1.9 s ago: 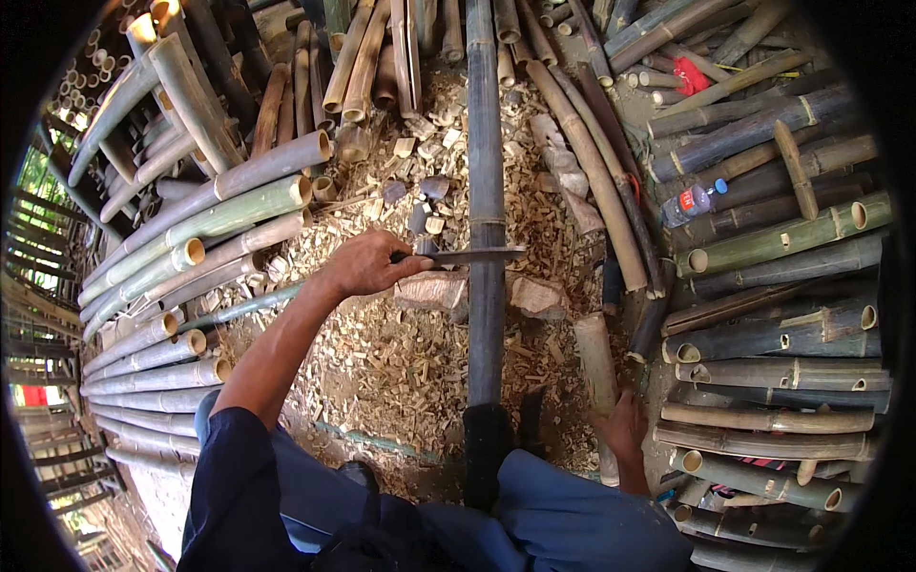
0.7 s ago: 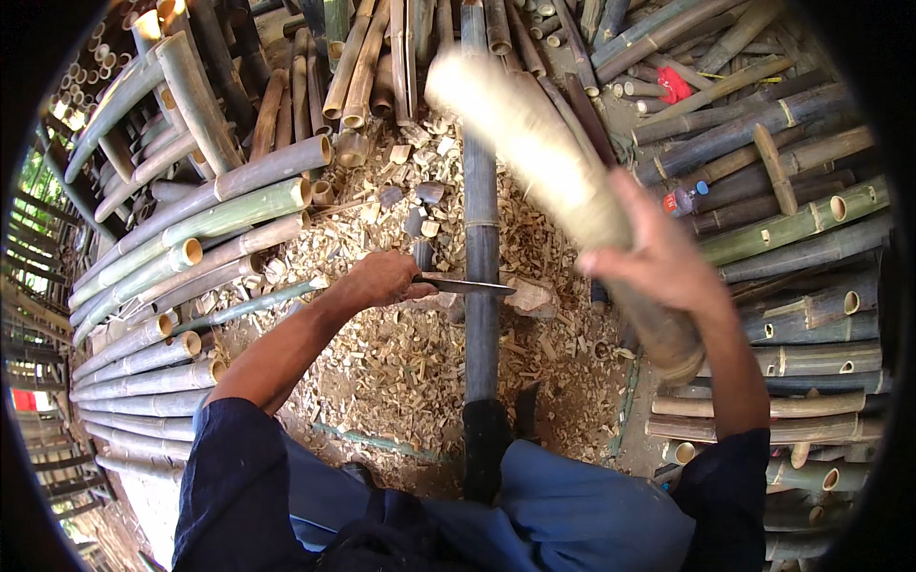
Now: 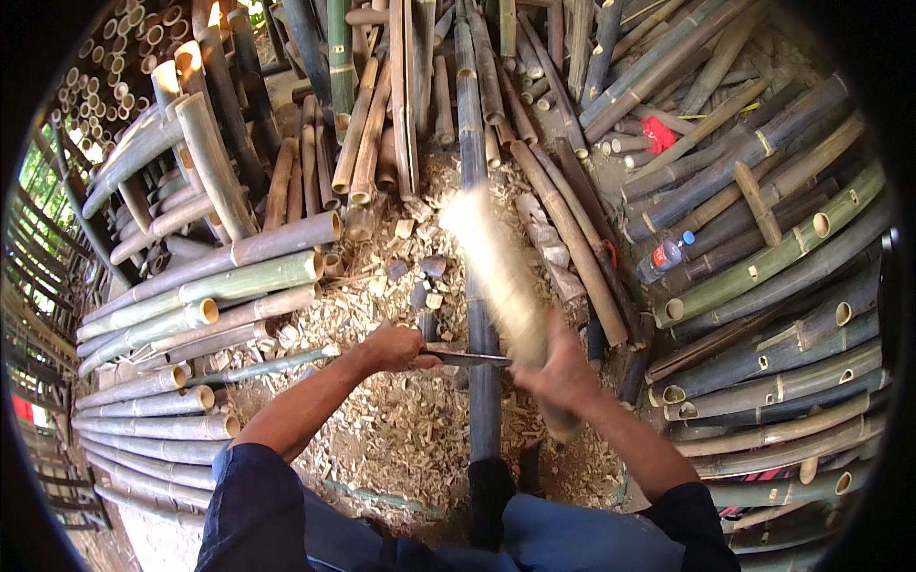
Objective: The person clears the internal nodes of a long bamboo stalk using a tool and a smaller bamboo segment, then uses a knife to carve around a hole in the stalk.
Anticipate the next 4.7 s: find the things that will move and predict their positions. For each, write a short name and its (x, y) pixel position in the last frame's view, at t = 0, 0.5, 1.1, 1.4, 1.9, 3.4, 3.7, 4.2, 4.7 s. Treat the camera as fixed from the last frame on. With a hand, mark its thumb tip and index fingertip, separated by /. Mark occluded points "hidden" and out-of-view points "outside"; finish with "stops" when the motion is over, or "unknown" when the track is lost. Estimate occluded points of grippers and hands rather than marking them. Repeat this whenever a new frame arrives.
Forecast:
thick pale bamboo mallet: (512, 307) (593, 387) (584, 391) (530, 390) (538, 411) (583, 360) (583, 362) (539, 343) (543, 275)
long straight knife with black handle: (451, 356) (462, 352) (442, 406) (442, 406) (446, 402) (449, 350) (444, 356) stops
left hand: (437, 366)/(413, 359) (430, 345)/(416, 340) (411, 409)/(407, 402) (408, 406)/(404, 403) (408, 404)/(405, 402) (440, 360)/(409, 361) (438, 363)/(407, 364) stops
right hand: (522, 371)/(541, 320) (587, 418)/(589, 393) (573, 426)/(582, 393) (558, 447)/(568, 392) (565, 417)/(547, 397) (575, 405)/(588, 363) (576, 405)/(589, 363) (546, 388)/(566, 334) (536, 348)/(563, 293)

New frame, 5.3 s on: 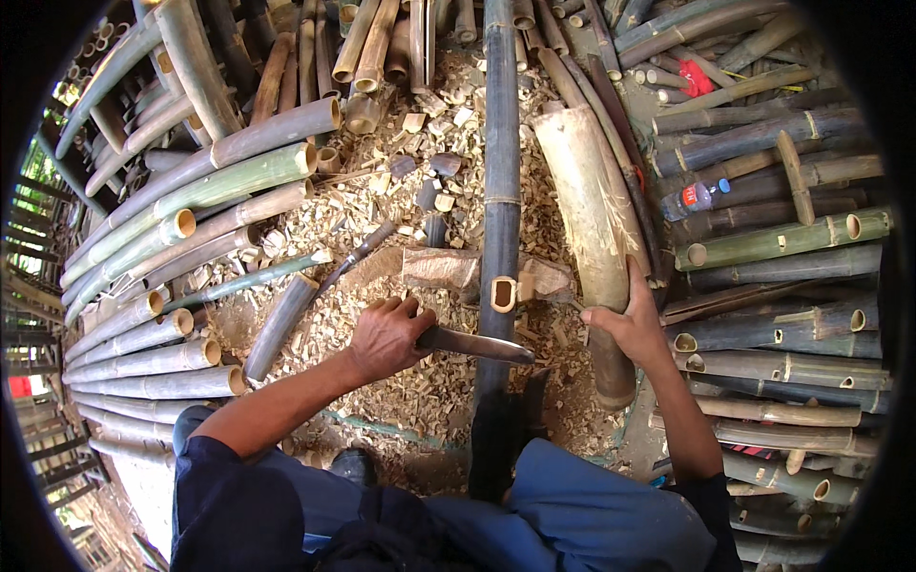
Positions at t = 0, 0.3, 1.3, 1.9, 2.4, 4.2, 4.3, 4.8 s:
thick pale bamboo mallet: (598, 255) (584, 283) (544, 351) (552, 292) (586, 279) (607, 341) (598, 343) (595, 337)
long straight knife with black handle: (452, 342) (446, 317) (449, 307) (415, 285) (434, 273) (460, 275) (457, 275) (460, 338)
left hand: (432, 338)/(424, 318) (423, 330)/(412, 315) (408, 304)/(407, 301) (422, 305)/(419, 287) (425, 281)/(396, 279) (456, 287)/(421, 284) (454, 288)/(419, 284) (442, 328)/(427, 312)
right hand: (586, 313)/(608, 251) (572, 326)/(592, 270) (575, 328)/(551, 299) (586, 312)/(579, 262) (581, 328)/(607, 272) (601, 382)/(630, 326) (596, 384)/(625, 328) (592, 386)/(622, 332)

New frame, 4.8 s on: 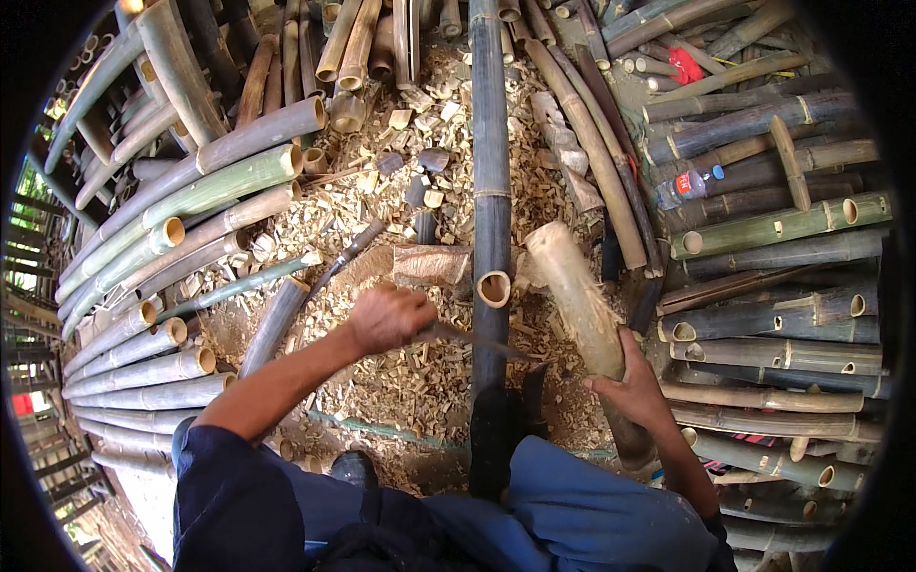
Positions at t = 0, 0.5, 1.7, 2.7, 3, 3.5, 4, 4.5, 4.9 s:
thick pale bamboo mallet: (595, 333) (541, 310) (602, 375) (592, 351) stops
long straight knife with black handle: (458, 336) (420, 297) (373, 211) stops
curved carving knife with wooden handle: (532, 403) (532, 403) (532, 403) (534, 331) (526, 298) (556, 285) (544, 387) (446, 355) (457, 382)
left hand: (440, 326)/(424, 310) (394, 307)/(382, 298) (513, 279)/(509, 244) (549, 374)/(599, 332) (561, 329)/(597, 282) (562, 277)/(523, 212) (527, 369)/(576, 315) (414, 373)/(408, 349) (447, 404)/(434, 382)
right hand: (593, 382)/(622, 326) (569, 333)/(548, 292) (582, 406)/(612, 385) (535, 364)/(537, 335) (556, 313)/(561, 294) (543, 262)/(544, 257) (513, 366)/(510, 340) (484, 323)/(459, 329) (490, 327)/(475, 342)

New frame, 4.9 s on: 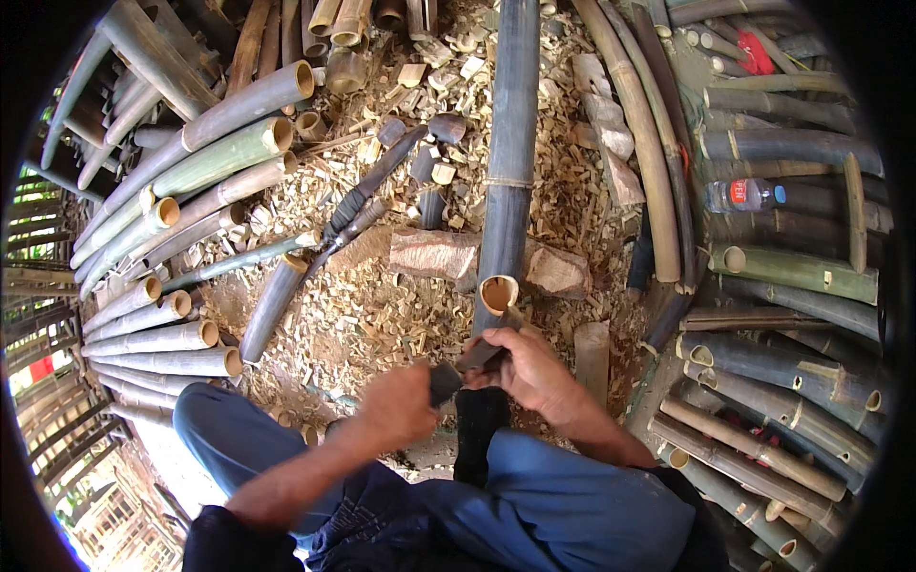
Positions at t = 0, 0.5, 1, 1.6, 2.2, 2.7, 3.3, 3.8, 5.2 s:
curved carving knife with wooden handle: (452, 375) (440, 362) (433, 344) (485, 310) (503, 384) (455, 306) hidden hidden (552, 353)
left hand: (435, 404)/(425, 377) (447, 401)/(425, 383) (412, 375)/(397, 357) (428, 327)/(428, 311) (510, 419)/(490, 403) (414, 324)/(401, 311) (564, 388)/(619, 362) (565, 291)/(568, 200) (296, 306)/(265, 282)
right hand: (490, 330)/(471, 344) (465, 315)/(456, 331) (470, 313)/(455, 313) (493, 297)/(470, 293) (507, 338)/(497, 356) (489, 292)/(464, 292) (548, 343)/(550, 330) (561, 268)/(559, 251) (537, 366)/(553, 349)

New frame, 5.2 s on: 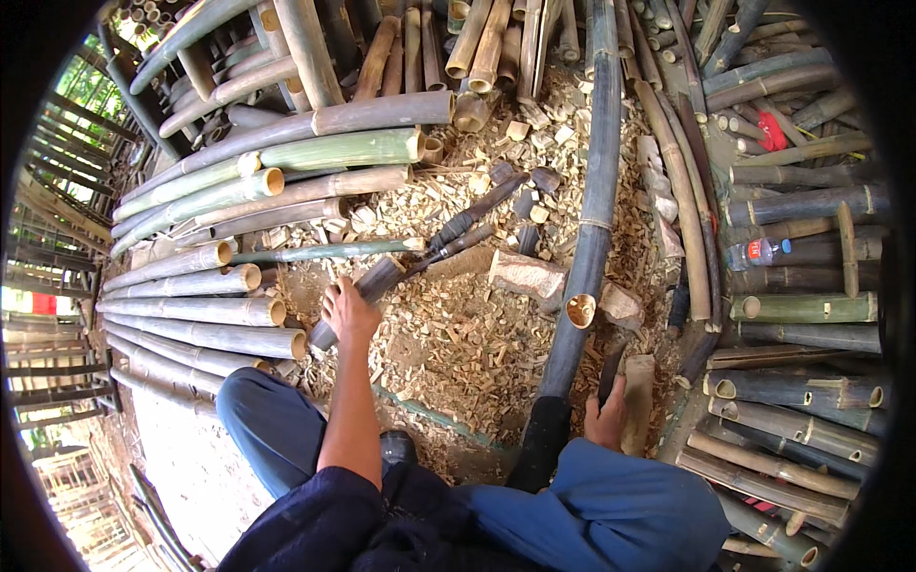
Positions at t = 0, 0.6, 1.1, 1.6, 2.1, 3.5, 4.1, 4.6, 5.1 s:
curved carving knife with wooden handle: (610, 379) hidden hidden (593, 413) (593, 413) (575, 394) (569, 335) (588, 374) (554, 330)
short gray bamboo segment: (355, 302) (508, 286) (574, 304) (637, 321) hidden (425, 314) stops
left hand: (379, 308)/(353, 279) (488, 286)/(506, 264) (573, 251)/(571, 245) (631, 333)/(672, 293) (626, 350)/(657, 299) (521, 387)/(512, 347) (519, 362)/(512, 347) (575, 419)/(546, 402) (524, 364)/(504, 349)
right hand: (593, 392)/(609, 378) (586, 384)/(595, 361) (591, 367)/(573, 334) (591, 334)/(608, 293) (656, 275)/(663, 222) (582, 381)/(582, 370) (572, 335)/(553, 340) (580, 343)/(572, 356) (557, 314)/(547, 327)

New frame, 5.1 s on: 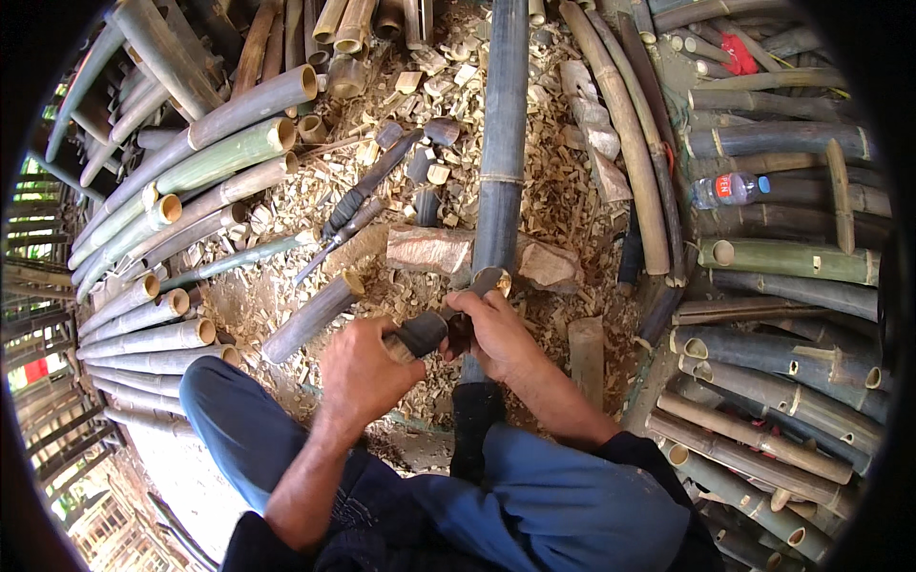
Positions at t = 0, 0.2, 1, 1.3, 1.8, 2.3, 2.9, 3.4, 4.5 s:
curved carving knife with wooden handle: (434, 327) (471, 299) (422, 332) (493, 371) (424, 312) (477, 377) (514, 283) (548, 227) (324, 233)
left hand: (418, 361)/(397, 345) (425, 319)/(414, 310) (401, 363)/(390, 355) (497, 408)/(477, 396) (391, 324)/(385, 304) (450, 416)/(446, 399) (563, 326)/(625, 275) (540, 273)/(516, 198) (347, 173)/(346, 167)
right hand: (458, 292)/(452, 308) (484, 281)/(464, 287) (454, 303)/(446, 316) (498, 330)/(497, 349) (462, 289)/(441, 293) (492, 336)/(474, 337) (560, 293)/(569, 265) (520, 248)/(528, 244) (573, 424)/(603, 400)

